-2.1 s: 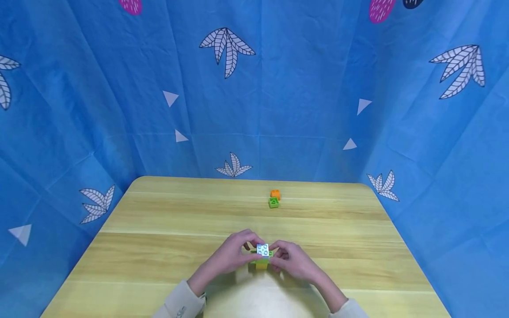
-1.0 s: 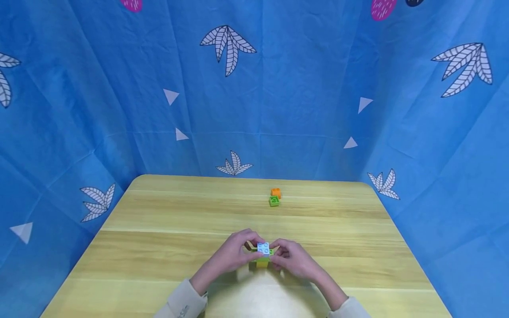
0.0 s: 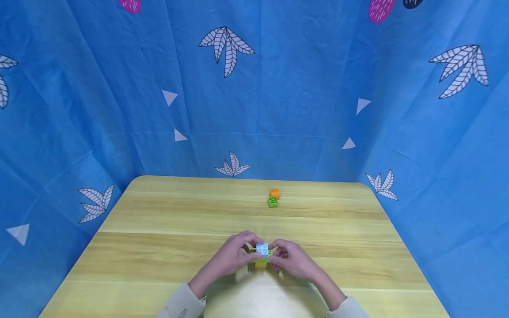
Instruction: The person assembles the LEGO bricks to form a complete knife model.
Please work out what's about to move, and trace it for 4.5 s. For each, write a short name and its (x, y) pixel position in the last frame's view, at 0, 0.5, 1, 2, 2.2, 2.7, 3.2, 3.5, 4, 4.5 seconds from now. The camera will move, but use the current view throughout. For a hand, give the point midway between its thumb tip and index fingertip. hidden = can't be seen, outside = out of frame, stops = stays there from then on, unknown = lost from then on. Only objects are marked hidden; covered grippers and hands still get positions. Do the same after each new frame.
right hand: (270, 253) (273, 248) (274, 246) (273, 246) (273, 246) (280, 216) (275, 201) (273, 201) (273, 208) (269, 205)

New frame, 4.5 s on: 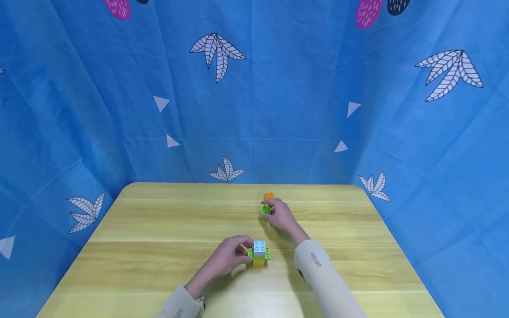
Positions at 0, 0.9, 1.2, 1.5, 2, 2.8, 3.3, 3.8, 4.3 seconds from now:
green square LEGO brick: (266, 210) (263, 210) (264, 211) (264, 215) (268, 216) (265, 223) (265, 229) (263, 237) (261, 241)
right hand: (264, 209) (262, 209) (263, 211) (264, 213) (266, 216) (266, 223) (263, 229) (260, 237) (260, 240)

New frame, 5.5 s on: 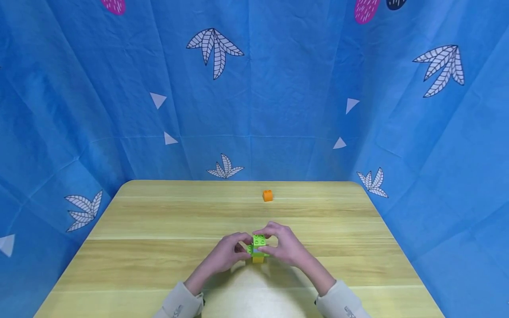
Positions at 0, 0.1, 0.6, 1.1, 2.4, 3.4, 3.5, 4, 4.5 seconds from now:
right hand: (258, 241) (258, 241) (258, 241) (259, 241) (268, 218) (269, 195) (269, 197) (269, 206) (267, 204)

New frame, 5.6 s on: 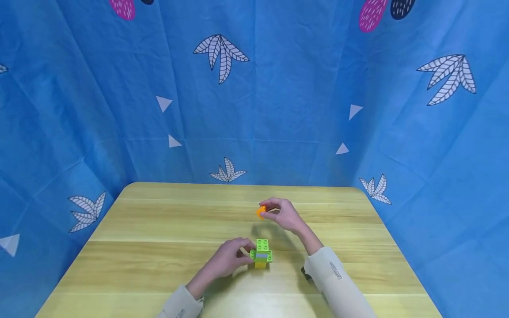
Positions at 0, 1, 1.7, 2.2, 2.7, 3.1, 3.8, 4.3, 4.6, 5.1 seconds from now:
orange curved LEGO brick: (262, 211) (265, 231) (264, 237) (264, 240) stops
right hand: (262, 209) (266, 228) (265, 233) (263, 237) stops

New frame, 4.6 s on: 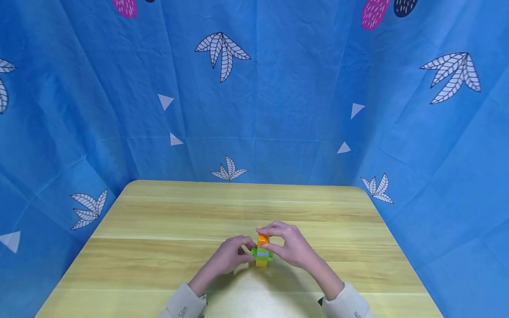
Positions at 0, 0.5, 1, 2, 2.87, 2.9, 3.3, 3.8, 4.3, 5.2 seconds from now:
right hand: (262, 238) (263, 239) (263, 239) (263, 240) (270, 246) (270, 246) (268, 251) stops

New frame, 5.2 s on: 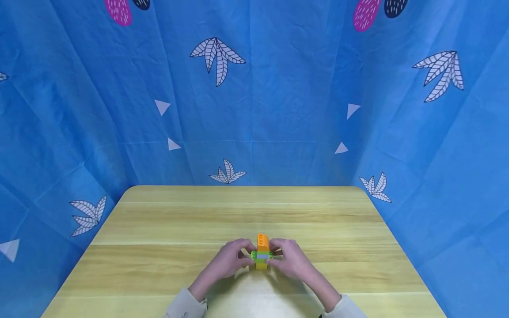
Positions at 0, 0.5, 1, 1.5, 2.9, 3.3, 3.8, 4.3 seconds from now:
yellow and green LEGO handle assembly: (262, 263) (262, 263) (261, 262) (261, 256) (261, 245) (260, 244) stops
light blue square LEGO brick: (262, 256) (263, 257) (262, 253) (262, 244) (261, 229) (260, 227) stops
green square LEGO brick: (262, 253) (263, 253) (263, 248) (262, 238) (261, 222) (260, 221) stops
orange curved LEGO brick: (263, 242) (263, 243) (263, 238) (262, 228) (261, 214) stops
left hand: (258, 258) (258, 258) (259, 255) (259, 248) (261, 231) stops
right hand: (268, 255) (268, 255) (267, 252) (266, 245) (267, 230) stops

